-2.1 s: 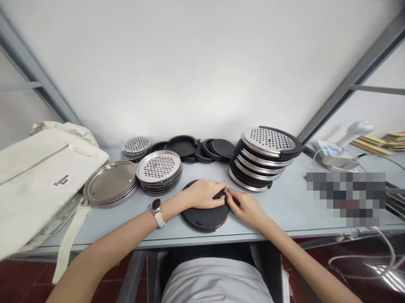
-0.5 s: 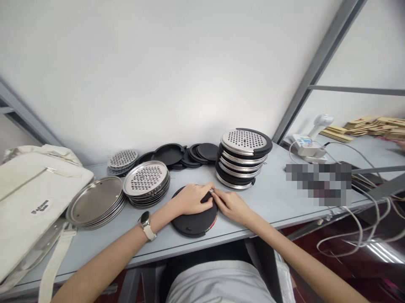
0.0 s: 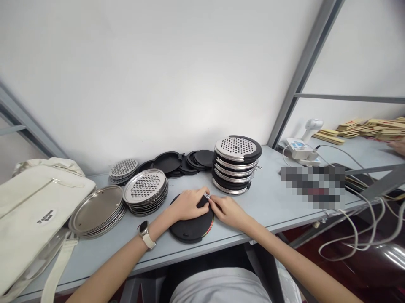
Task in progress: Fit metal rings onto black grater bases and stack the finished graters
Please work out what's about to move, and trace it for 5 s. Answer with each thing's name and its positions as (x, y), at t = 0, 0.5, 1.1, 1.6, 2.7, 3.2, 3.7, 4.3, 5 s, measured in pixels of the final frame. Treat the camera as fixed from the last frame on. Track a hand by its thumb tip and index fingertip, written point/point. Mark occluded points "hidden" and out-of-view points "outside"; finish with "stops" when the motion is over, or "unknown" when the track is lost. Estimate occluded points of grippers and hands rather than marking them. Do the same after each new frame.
left hand: (207, 204)/(208, 196) (206, 204)/(206, 199) (206, 205)/(206, 198) (206, 205)/(204, 200) stops

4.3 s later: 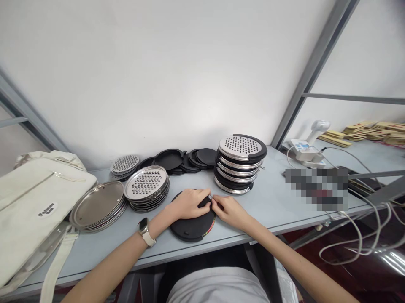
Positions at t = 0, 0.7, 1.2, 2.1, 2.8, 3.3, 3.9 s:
left hand: (208, 204)/(206, 201) (208, 204)/(207, 201) (209, 204)/(208, 199) (209, 203)/(208, 199) (208, 201)/(207, 200) (207, 197)/(208, 198) (206, 196)/(206, 197)
right hand: (212, 202)/(216, 211) (213, 203)/(217, 211) (213, 203)/(218, 211) (214, 205)/(220, 212) (212, 200)/(214, 206) stops

